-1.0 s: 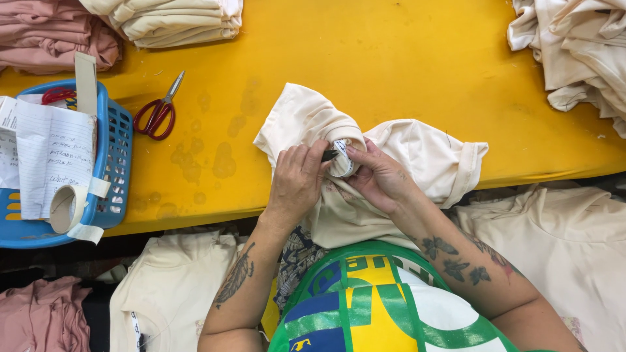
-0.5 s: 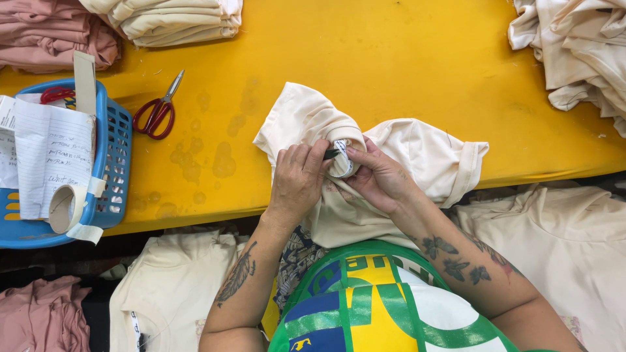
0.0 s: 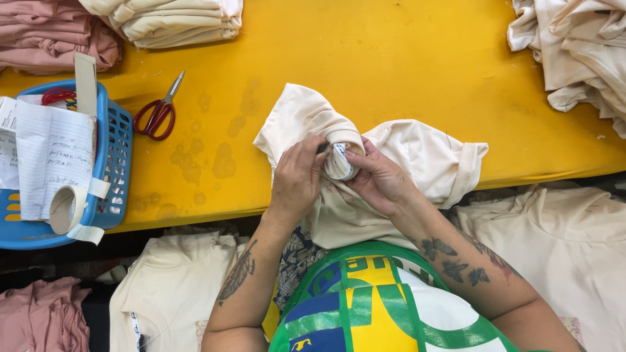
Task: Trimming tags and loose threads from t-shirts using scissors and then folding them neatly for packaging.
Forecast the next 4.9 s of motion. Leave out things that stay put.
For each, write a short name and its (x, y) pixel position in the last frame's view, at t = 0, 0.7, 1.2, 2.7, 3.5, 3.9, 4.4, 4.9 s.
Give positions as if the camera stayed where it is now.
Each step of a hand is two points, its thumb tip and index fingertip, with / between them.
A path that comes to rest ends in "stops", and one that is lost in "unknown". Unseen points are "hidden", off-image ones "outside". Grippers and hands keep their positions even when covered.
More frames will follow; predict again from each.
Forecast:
cream FUBU t-shirt: (367, 176) (367, 177) (366, 177) (365, 191) (361, 131) (369, 138) (425, 167) outside
small black thread snips: (322, 149) (324, 177) (324, 178) (279, 162) (200, 118) (193, 134) stops
left hand: (325, 155)/(325, 136) (341, 159)/(339, 154) (345, 184)/(336, 165) (303, 159)/(298, 139) (209, 123)/(193, 106) (300, 116)/(294, 107) (213, 184)/(193, 144) outside
right hand: (345, 153)/(344, 134) (343, 155)/(351, 134) (349, 151)/(355, 130) (344, 171)/(351, 130) (447, 118)/(470, 127) (439, 124)/(404, 116) outside/(590, 138) outside

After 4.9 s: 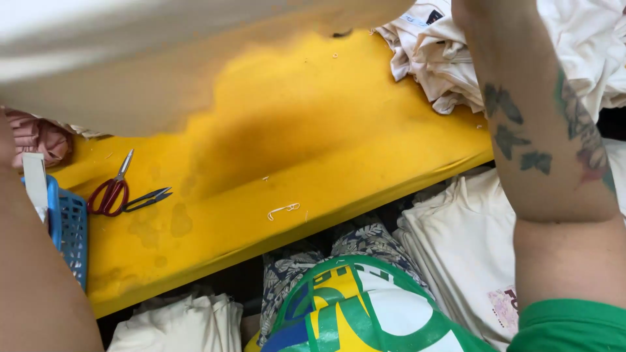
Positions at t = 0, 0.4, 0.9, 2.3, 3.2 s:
cream FUBU t-shirt: (166, 49) (286, 164) (285, 164) (288, 161) (295, 160)
left hand: outside/(24, 78) (187, 223)/(183, 211) (242, 149)/(234, 135) (227, 104)/(216, 107) (220, 123)/(223, 123)
right hand: (402, 5)/outside (403, 172)/(397, 154) (315, 126)/(326, 105) (306, 87)/(311, 85) (245, 105)/(244, 104)

